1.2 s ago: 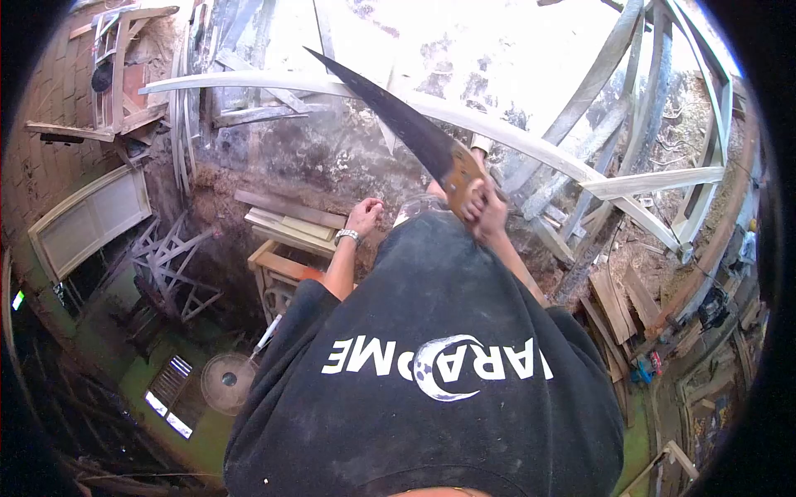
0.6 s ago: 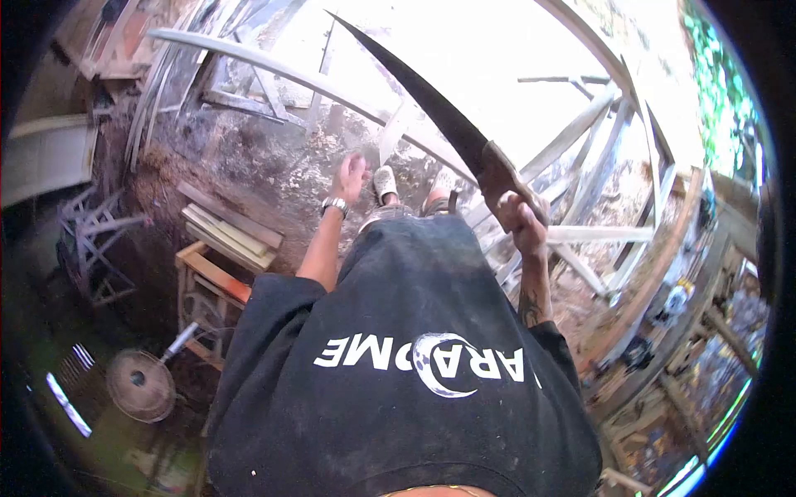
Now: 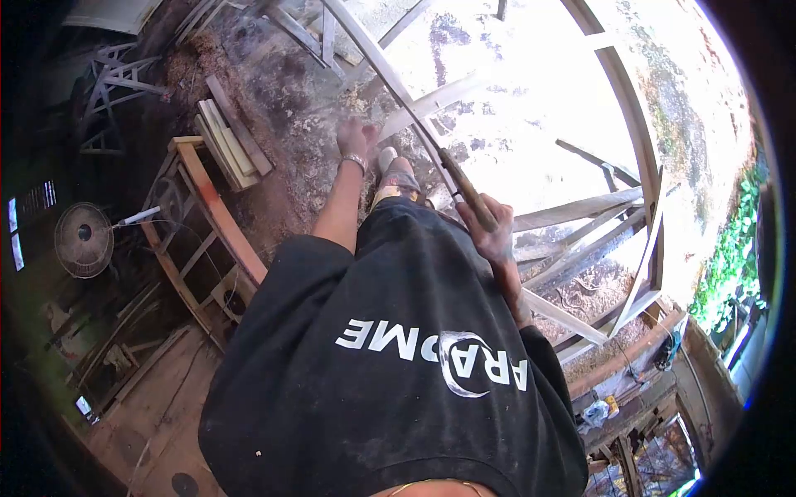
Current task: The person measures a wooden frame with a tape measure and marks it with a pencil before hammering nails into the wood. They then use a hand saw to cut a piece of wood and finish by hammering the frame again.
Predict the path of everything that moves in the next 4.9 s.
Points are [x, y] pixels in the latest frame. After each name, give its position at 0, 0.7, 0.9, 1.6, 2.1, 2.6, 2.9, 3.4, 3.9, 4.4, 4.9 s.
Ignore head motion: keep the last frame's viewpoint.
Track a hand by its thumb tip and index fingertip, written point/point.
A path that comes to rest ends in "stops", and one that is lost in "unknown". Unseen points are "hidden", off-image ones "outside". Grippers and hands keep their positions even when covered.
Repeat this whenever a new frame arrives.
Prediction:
hand saw with wooden handle: [435, 154] [439, 164] [457, 198] [451, 185] [431, 140] [398, 87] [444, 158] [441, 154] [407, 108] [392, 87] [393, 89]
left hand: [358, 116]/[362, 120] [398, 110]/[393, 131] [401, 110]/[391, 130] [397, 124]/[391, 123] [399, 116]/[391, 124] [404, 122]/[398, 123] [396, 118]/[393, 129] [397, 133]/[390, 120] [400, 132]/[394, 130] [402, 127]/[399, 116] [397, 134]/[390, 128]
right hand: [463, 206]/[469, 206] [450, 217]/[453, 218] [466, 241]/[468, 244] [457, 225]/[458, 226] [442, 180]/[446, 182] [406, 124]/[415, 117] [454, 192]/[454, 189] [449, 204]/[454, 199] [418, 148]/[426, 143] [396, 106]/[400, 106] [403, 123]/[411, 127]

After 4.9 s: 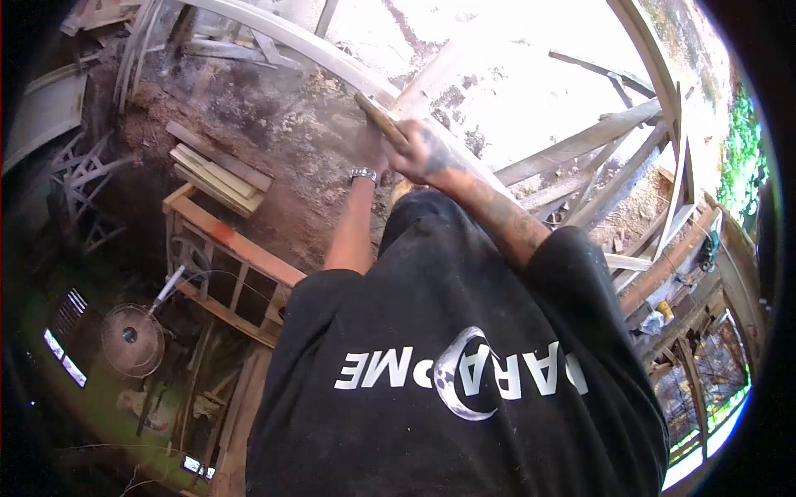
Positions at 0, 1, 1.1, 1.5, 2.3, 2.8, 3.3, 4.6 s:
hand saw with wooden handle: [367, 107] [477, 223] [475, 217] [399, 134] [496, 151] [602, 268] [591, 337] hidden
left hand: [387, 129]/[377, 122] [378, 116]/[383, 135] [383, 115]/[384, 131] [383, 120]/[375, 112] [349, 144]/[347, 139] [387, 113]/[402, 114] [387, 109]/[396, 115] [249, 245]/[253, 245]
right hand: [396, 146]/[406, 146] [498, 269]/[496, 265] [496, 262]/[493, 259] [427, 179]/[432, 170] [531, 264]/[537, 255] [562, 305]/[586, 291] [543, 325]/[545, 327] [300, 182]/[302, 179]

